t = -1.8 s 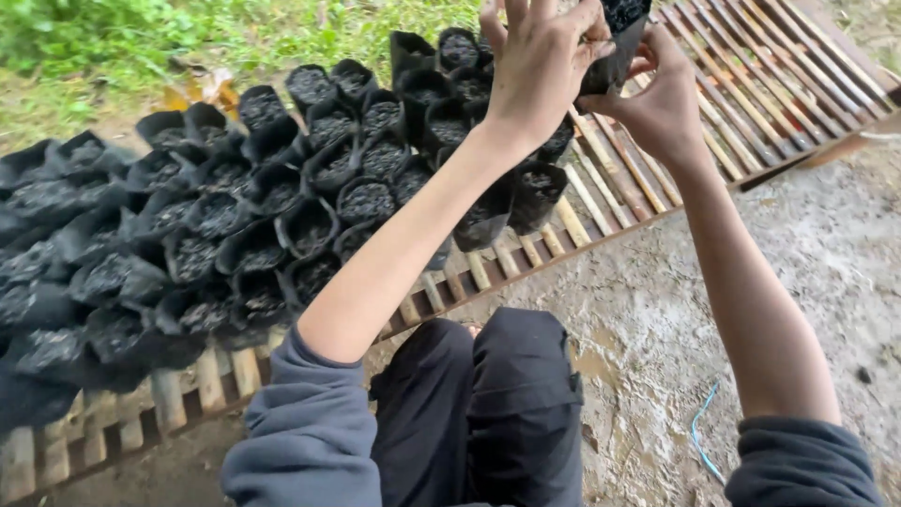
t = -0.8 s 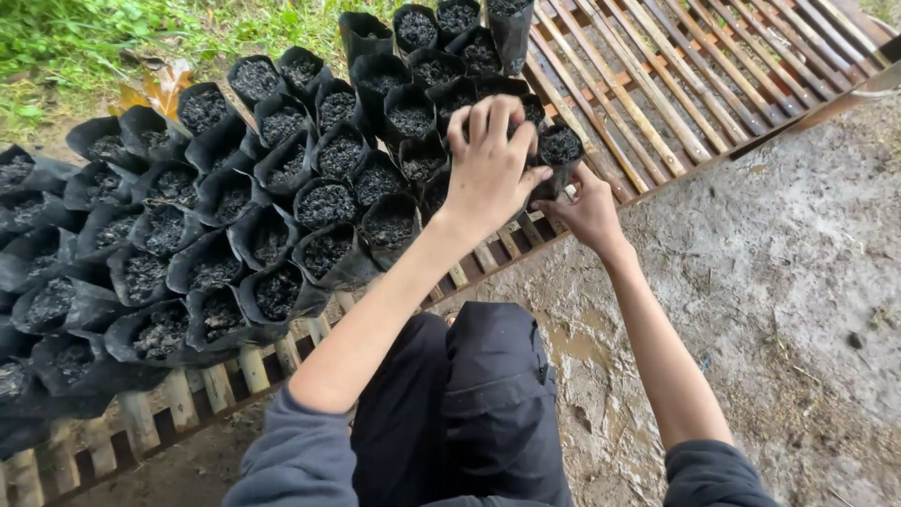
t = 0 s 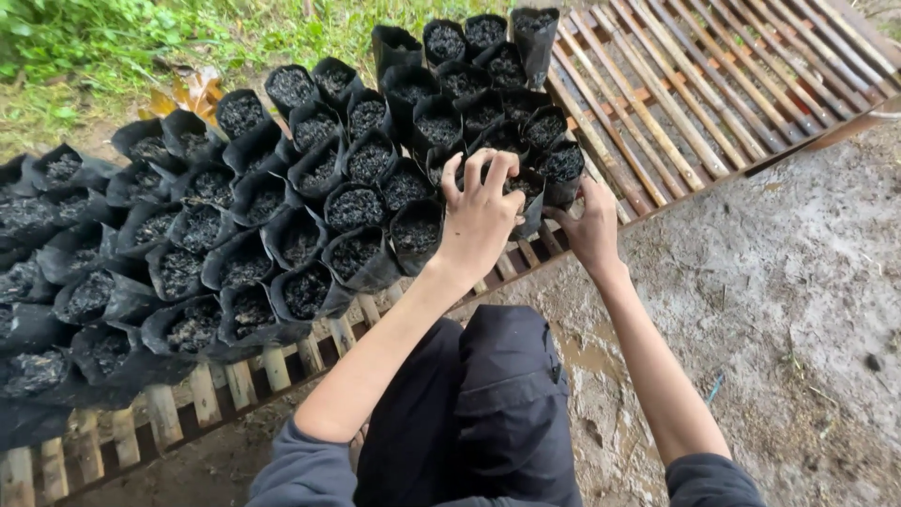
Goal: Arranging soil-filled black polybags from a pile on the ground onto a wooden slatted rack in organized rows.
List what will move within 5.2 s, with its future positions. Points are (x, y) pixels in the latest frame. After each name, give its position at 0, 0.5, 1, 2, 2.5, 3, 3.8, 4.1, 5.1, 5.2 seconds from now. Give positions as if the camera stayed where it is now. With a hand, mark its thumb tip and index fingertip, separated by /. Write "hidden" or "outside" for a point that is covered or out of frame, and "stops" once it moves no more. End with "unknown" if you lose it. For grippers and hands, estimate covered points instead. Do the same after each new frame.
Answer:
left hand: (516, 221)/(510, 211) (510, 233)/(506, 214) (499, 252)/(498, 225) (275, 341)/(250, 324) outside outside outside outside outside outside
right hand: (538, 210)/(572, 191) (541, 217)/(567, 195) (563, 223)/(584, 180) (294, 240)/(256, 213) outside outside outside outside outside outside

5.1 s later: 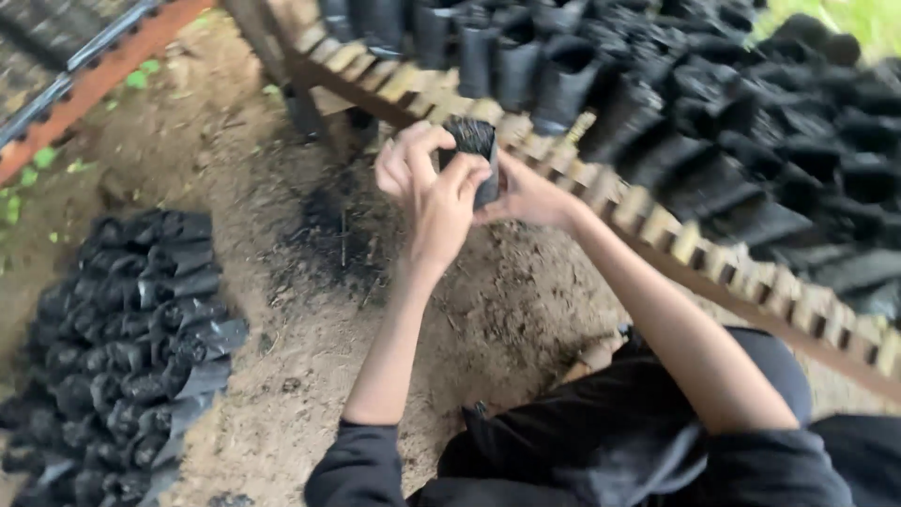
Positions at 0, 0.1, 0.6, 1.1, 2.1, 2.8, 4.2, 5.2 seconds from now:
soil-filled black polybag: (473, 155) (515, 136) outside outside outside outside outside outside
left hand: (492, 170)/(478, 171) (526, 146)/(521, 144) outside outside outside outside outside outside
right hand: (466, 222)/(467, 167) (495, 209)/(500, 150) (766, 200)/(832, 159) outside outside outside outside outside

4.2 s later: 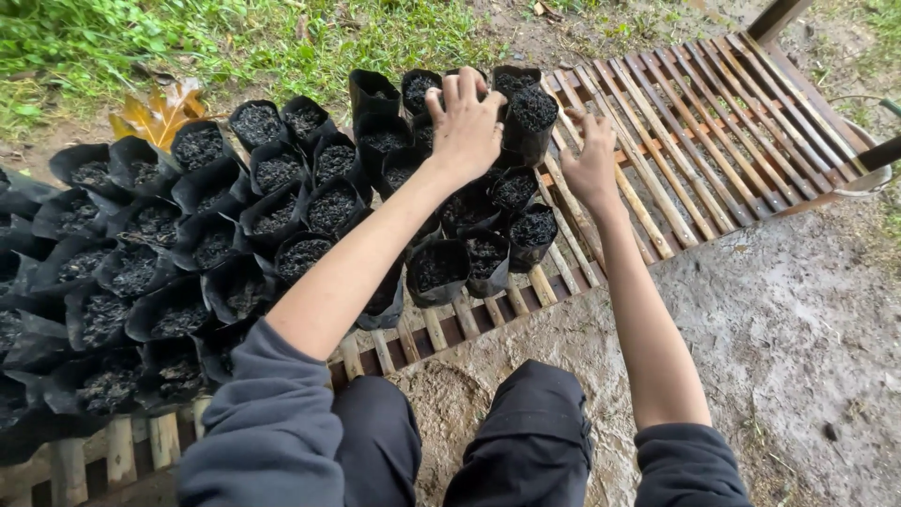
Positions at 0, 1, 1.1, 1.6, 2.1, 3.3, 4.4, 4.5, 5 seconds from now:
left hand: (498, 127)/(501, 102) (553, 136)/(545, 96) (553, 147)/(546, 107) (562, 143)/(562, 109) (557, 130)/(543, 88) (545, 130)/(539, 91) (350, 179)/(368, 129) (327, 209)/(304, 146) outside
right hand: (565, 155)/(564, 115) (557, 157)/(565, 121) (558, 155)/(574, 108) (561, 155)/(577, 105) (563, 157)/(575, 109) (561, 172)/(566, 123) (433, 159)/(443, 138) (384, 182)/(398, 113) outside

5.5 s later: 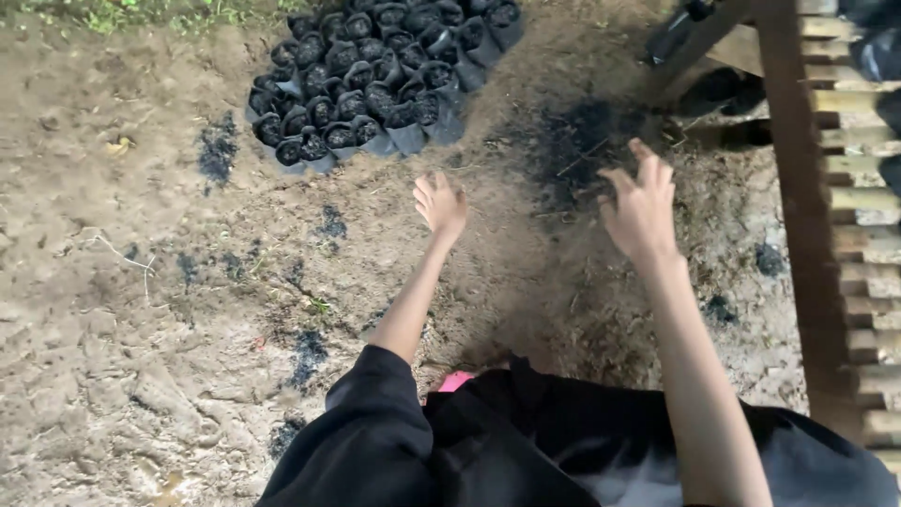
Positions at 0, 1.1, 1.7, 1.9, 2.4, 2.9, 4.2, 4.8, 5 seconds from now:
soil-filled black polybag: (439, 118) (463, 164) (634, 207) (725, 221) outside outside outside outside outside
left hand: (461, 193)/(449, 179) (479, 160)/(472, 163) (652, 205)/(639, 204) (779, 216)/(765, 209) outside outside outside outside outside
right hand: (604, 202)/(605, 177) (590, 245)/(597, 227) (656, 261)/(692, 227) (724, 269)/(785, 242) outside outside outside outside outside

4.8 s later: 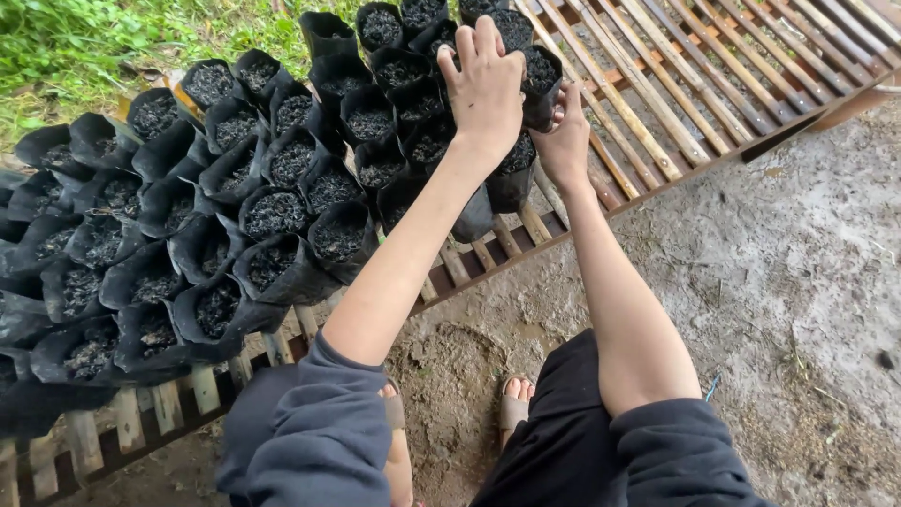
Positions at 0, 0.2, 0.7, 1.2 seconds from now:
left hand: (524, 92)/(515, 79) (504, 80)/(511, 81) (517, 82)/(521, 88) (527, 106)/(538, 80)
right hand: (522, 120)/(547, 89) (529, 117)/(552, 84) (540, 124)/(553, 99) (531, 127)/(563, 89)

